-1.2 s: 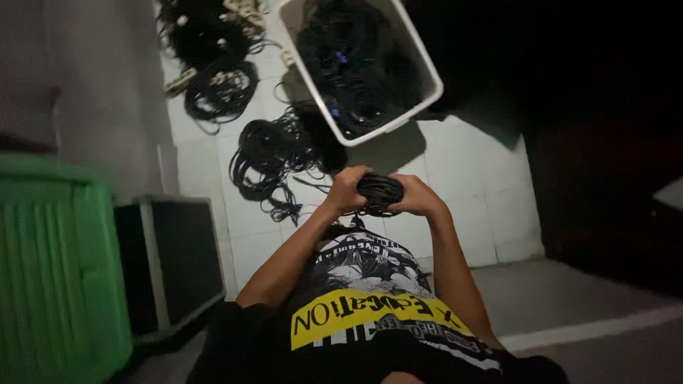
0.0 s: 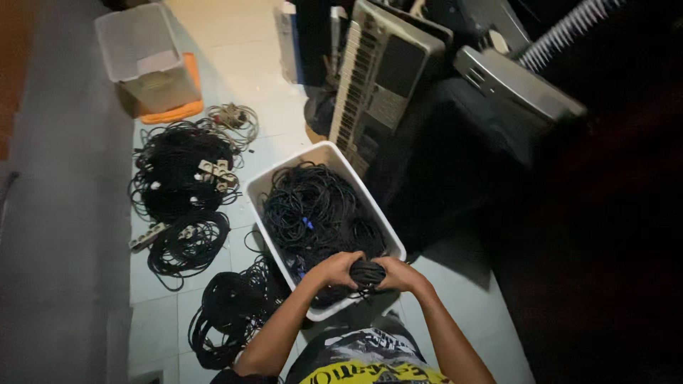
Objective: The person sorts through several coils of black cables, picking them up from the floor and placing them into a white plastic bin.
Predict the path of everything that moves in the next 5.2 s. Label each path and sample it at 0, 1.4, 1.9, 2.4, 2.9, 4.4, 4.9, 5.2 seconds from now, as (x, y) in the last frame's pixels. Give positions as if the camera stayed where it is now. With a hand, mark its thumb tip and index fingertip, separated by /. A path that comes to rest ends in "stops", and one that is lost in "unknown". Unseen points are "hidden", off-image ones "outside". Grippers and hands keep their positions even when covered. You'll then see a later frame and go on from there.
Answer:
coiled black cable bundle: (366, 273) (363, 170) hidden hidden hidden hidden hidden hidden
left hand: (355, 286)/(363, 262) (369, 171)/(358, 160) (370, 171)/(355, 164) (376, 189)/(360, 180) (374, 191)/(362, 181) (343, 191)/(324, 188) (305, 169)/(289, 168) (278, 171)/(260, 163)
right hand: (376, 287)/(371, 271) (373, 170)/(375, 155) (369, 169)/(369, 164) (377, 184)/(383, 172) (378, 188)/(386, 176) (338, 190)/(344, 178) (322, 167)/(328, 149) (293, 165)/(297, 141)

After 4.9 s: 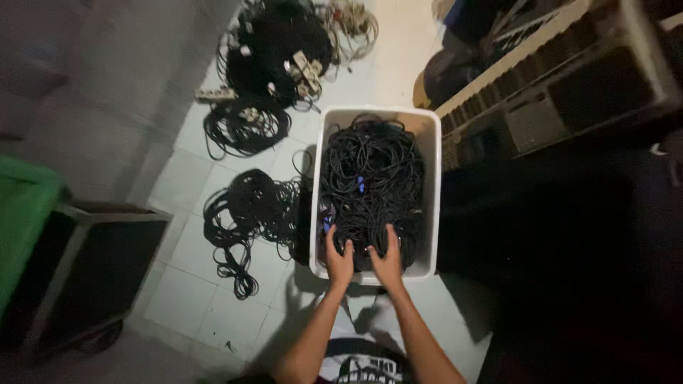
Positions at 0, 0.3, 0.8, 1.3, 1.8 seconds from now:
left hand: (350, 243)/(333, 228) (314, 262)/(297, 241) (324, 351)/(305, 323) outside outside
right hand: (372, 246)/(390, 226) (336, 262)/(356, 233) (365, 340)/(379, 309) (318, 363)/(318, 329) outside

